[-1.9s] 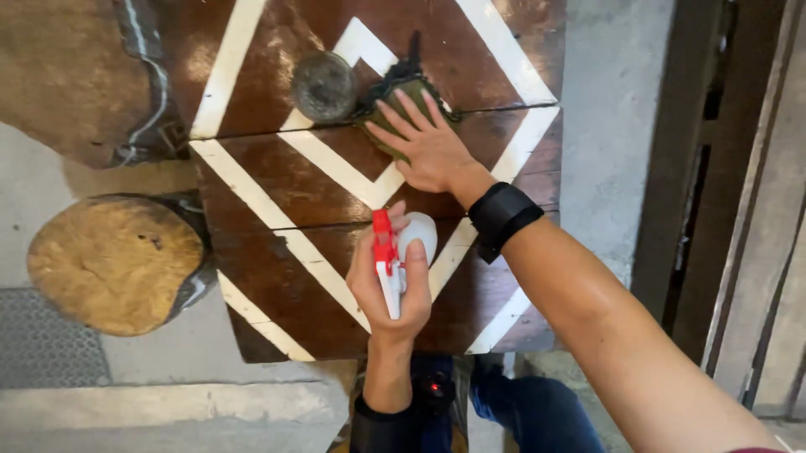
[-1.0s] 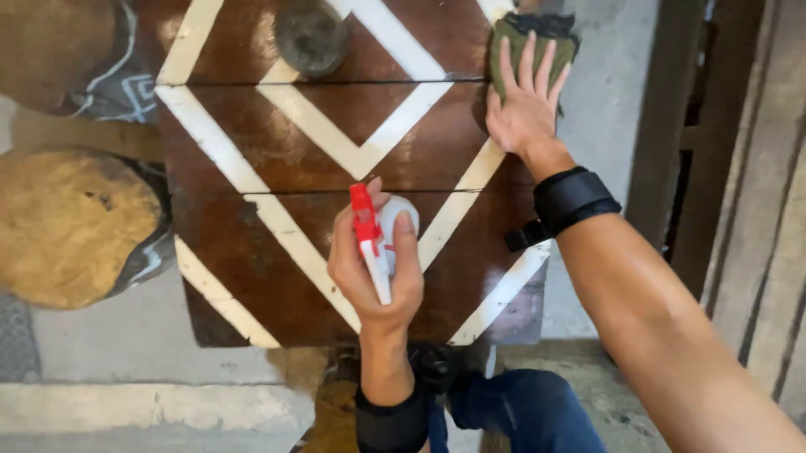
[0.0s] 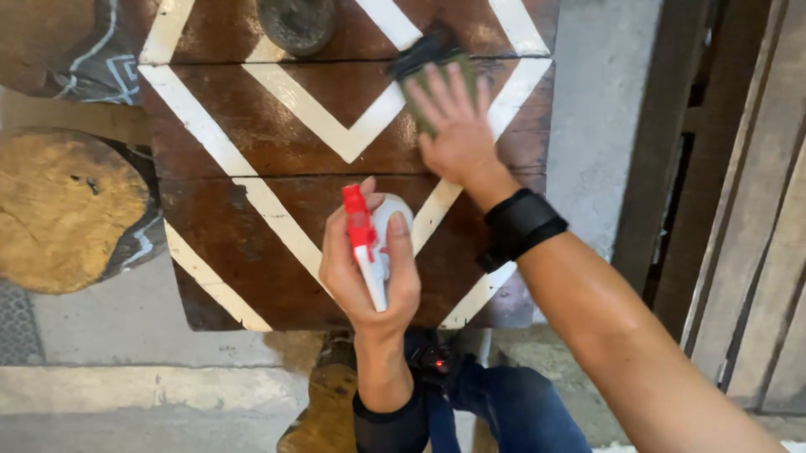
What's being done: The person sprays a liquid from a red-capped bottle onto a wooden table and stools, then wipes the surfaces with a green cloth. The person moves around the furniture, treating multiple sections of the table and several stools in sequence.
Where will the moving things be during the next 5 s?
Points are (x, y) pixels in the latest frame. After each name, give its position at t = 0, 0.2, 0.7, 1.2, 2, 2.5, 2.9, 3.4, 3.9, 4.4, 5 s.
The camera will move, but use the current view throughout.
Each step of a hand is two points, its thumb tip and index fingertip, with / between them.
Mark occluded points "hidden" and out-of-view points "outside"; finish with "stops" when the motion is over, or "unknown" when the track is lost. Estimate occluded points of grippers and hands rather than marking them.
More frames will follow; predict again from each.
white spray bottle with red nozzle: (377, 235) (394, 253) (386, 269) (351, 226) (369, 246) (402, 313) (407, 319) (390, 313) (291, 316) (249, 319) (292, 319)
green cloth with black edge: (437, 79) (502, 81) (528, 103) (464, 77) (429, 129) (513, 142) (512, 139) (513, 139) (476, 143) (342, 163) (439, 144)
left hand: (395, 215)/(374, 198) (413, 231)/(395, 213) (411, 245)/(385, 225) (374, 200)/(348, 174) (377, 215)/(360, 199) (409, 285)/(391, 268) (416, 291)/(394, 272) (399, 287)/(377, 268) (306, 295)/(289, 277) (263, 301)/(250, 281) (304, 300)/(293, 283)
right hand: (422, 136)/(408, 80) (474, 129)/(485, 72) (486, 136)/(516, 89) (433, 114)/(441, 59) (415, 191)/(406, 140) (473, 182)/(487, 132) (470, 179)/(482, 128) (472, 179)/(483, 129) (432, 178)/(444, 129) (326, 214)/(309, 169) (417, 184)/(414, 134)

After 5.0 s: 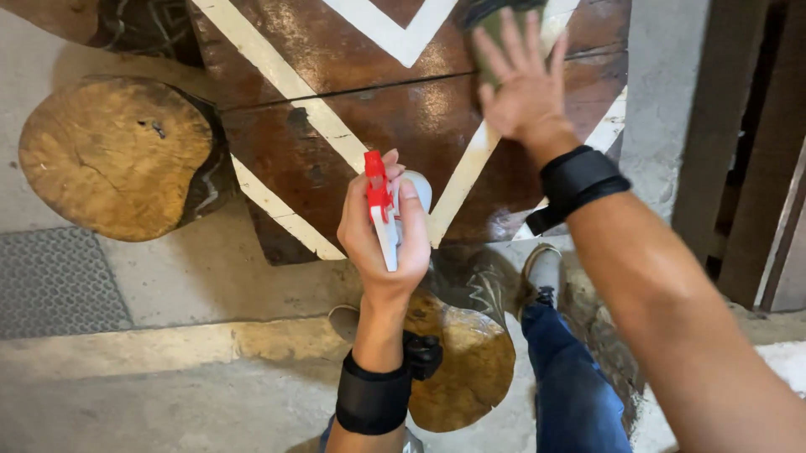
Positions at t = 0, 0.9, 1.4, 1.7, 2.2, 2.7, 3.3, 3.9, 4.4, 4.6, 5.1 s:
white spray bottle with red nozzle: (392, 205) (425, 219) (472, 203) (447, 221) (368, 253) (394, 266) (472, 275) (383, 316) (338, 347) (351, 346) (435, 331)
green cloth with black edge: (504, 34) (461, 117) (585, 55) (604, 88) (446, 117) (447, 136) (618, 129) (481, 167) (449, 172) (403, 193) (506, 168)
left hand: (402, 184)/(389, 166) (444, 197)/(427, 178) (493, 182)/(477, 165) (467, 200)/(448, 183) (383, 230)/(368, 215) (410, 247)/(396, 231) (488, 256)/(476, 243) (396, 299)/(387, 283) (357, 333)/(344, 319) (368, 331)/(353, 315) (453, 318)/(442, 302)
right hand: (481, 85)/(474, 28) (442, 168)/(430, 117) (546, 94)/(559, 39) (563, 129)/(585, 72) (419, 167)/(411, 114) (431, 183)/(421, 138) (574, 161)/(603, 108) (446, 213)/(447, 163) (416, 201)/(421, 158) (387, 227)/(373, 189) (491, 199)/(503, 159)

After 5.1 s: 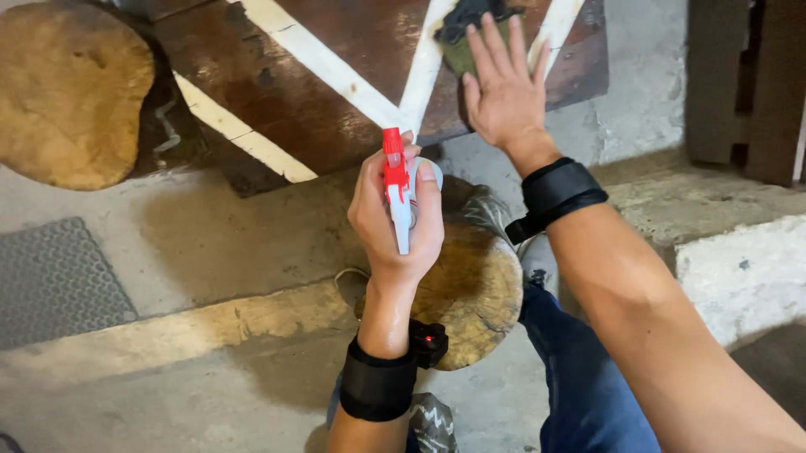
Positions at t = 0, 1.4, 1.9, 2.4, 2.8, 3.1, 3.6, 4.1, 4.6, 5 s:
white spray bottle with red nozzle: (404, 187) (274, 234) (149, 344) outside outside outside outside hidden hidden hidden
green cloth with black edge: (479, 34) (378, 117) (286, 188) (331, 421) outside outside outside hidden hidden hidden
left hand: (423, 169)/(406, 148) (291, 215)/(275, 196) (172, 320)/(146, 301) outside outside outside unknown
right hand: (468, 78)/(474, 25) (368, 161)/(366, 115) (316, 203)/(297, 166) outside/(360, 392) outside outside outside outside unknown

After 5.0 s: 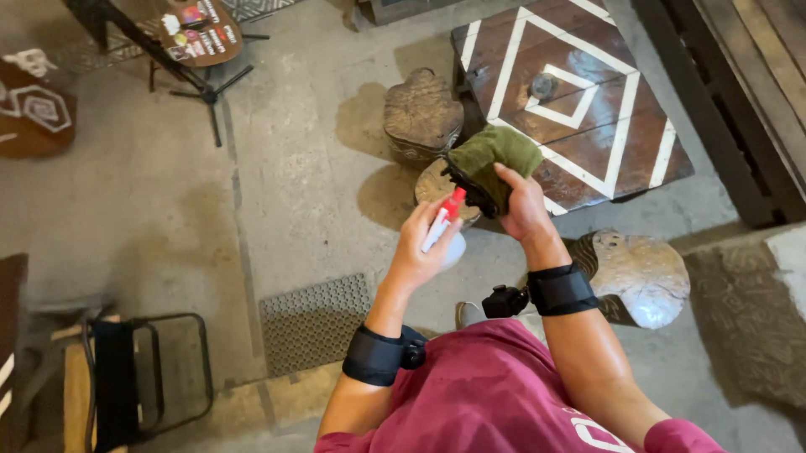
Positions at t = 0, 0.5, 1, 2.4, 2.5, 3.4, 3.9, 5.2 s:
white spray bottle with red nozzle: (443, 230) (344, 166) (365, 129) (412, 140) (422, 151) (432, 187) (425, 167) (402, 143)
green cloth with black edge: (494, 166) (446, 174) (433, 167) (482, 180) (482, 186) (484, 192) (499, 179) (484, 155)
left hand: (459, 223)/(453, 200) (356, 161)/(360, 138) (384, 145)/(380, 99) (426, 142)/(420, 139) (434, 153)/(426, 152) (443, 187)/(430, 190) (439, 169)/(432, 164) (415, 142)/(409, 136)
right hand: (499, 166)/(483, 161) (451, 171)/(443, 160) (424, 168)/(415, 166) (484, 178)/(490, 176) (484, 183)/(489, 181) (483, 190)/(487, 185) (490, 187)/(500, 181) (467, 156)/(481, 141)

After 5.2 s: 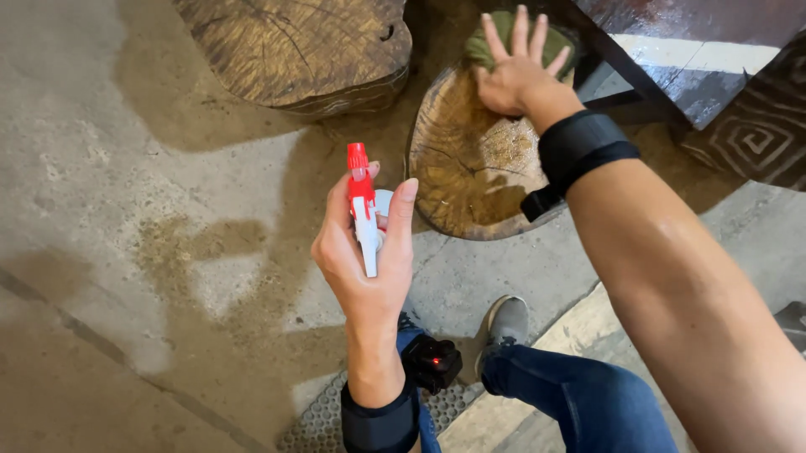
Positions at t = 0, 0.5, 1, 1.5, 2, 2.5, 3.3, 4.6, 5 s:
white spray bottle with red nozzle: (369, 209) (393, 222) (422, 212) (396, 224) (411, 232) (429, 233) (402, 241) (411, 242) (376, 250)
green cloth with black edge: (519, 45) (460, 91) (545, 55) (494, 75) (457, 132) (554, 93) (444, 148) (539, 178) (471, 188)
left hand: (409, 185)/(371, 169) (432, 197)/(396, 181) (462, 192)/(427, 174) (433, 201)/(398, 186) (445, 211)/(412, 193) (467, 212)/(432, 194) (431, 217)/(402, 202) (439, 217)/(411, 202) (402, 222)/(376, 207)
right hand: (480, 69)/(491, 10) (424, 134)/(416, 79) (529, 93)/(533, 31) (465, 112)/(456, 51) (450, 185)/(415, 139) (527, 133)/(542, 76) (423, 199)/(397, 151) (488, 204)/(515, 156) (425, 215)/(447, 162)

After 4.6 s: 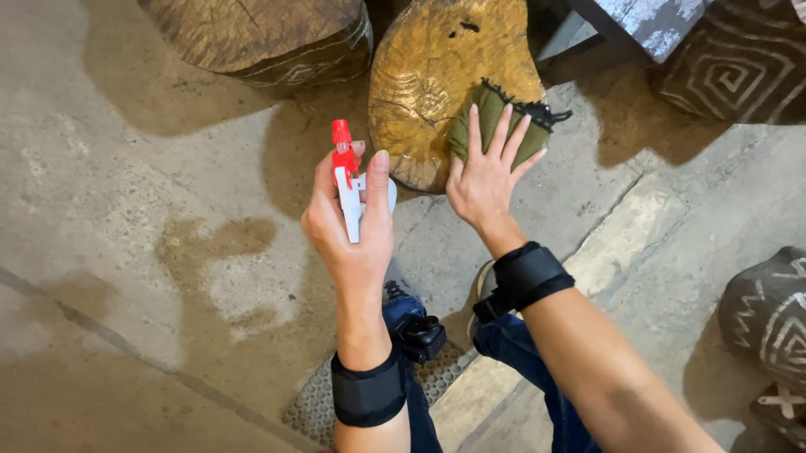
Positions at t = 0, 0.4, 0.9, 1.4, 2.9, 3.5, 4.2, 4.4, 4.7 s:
white spray bottle with red nozzle: (355, 185) (323, 196) (313, 205) (305, 252) hidden hidden hidden hidden hidden
green cloth with black edge: (501, 128) (433, 142) (392, 141) (458, 170) hidden hidden hidden hidden hidden
left hand: (379, 157)/(353, 146) (344, 165)/(321, 154) (328, 174)/(304, 163) (333, 212)/(305, 194) unknown
right hand: (455, 160)/(475, 108) (391, 174)/(406, 117) (382, 191)/(358, 148) (463, 182)/(440, 165) unknown

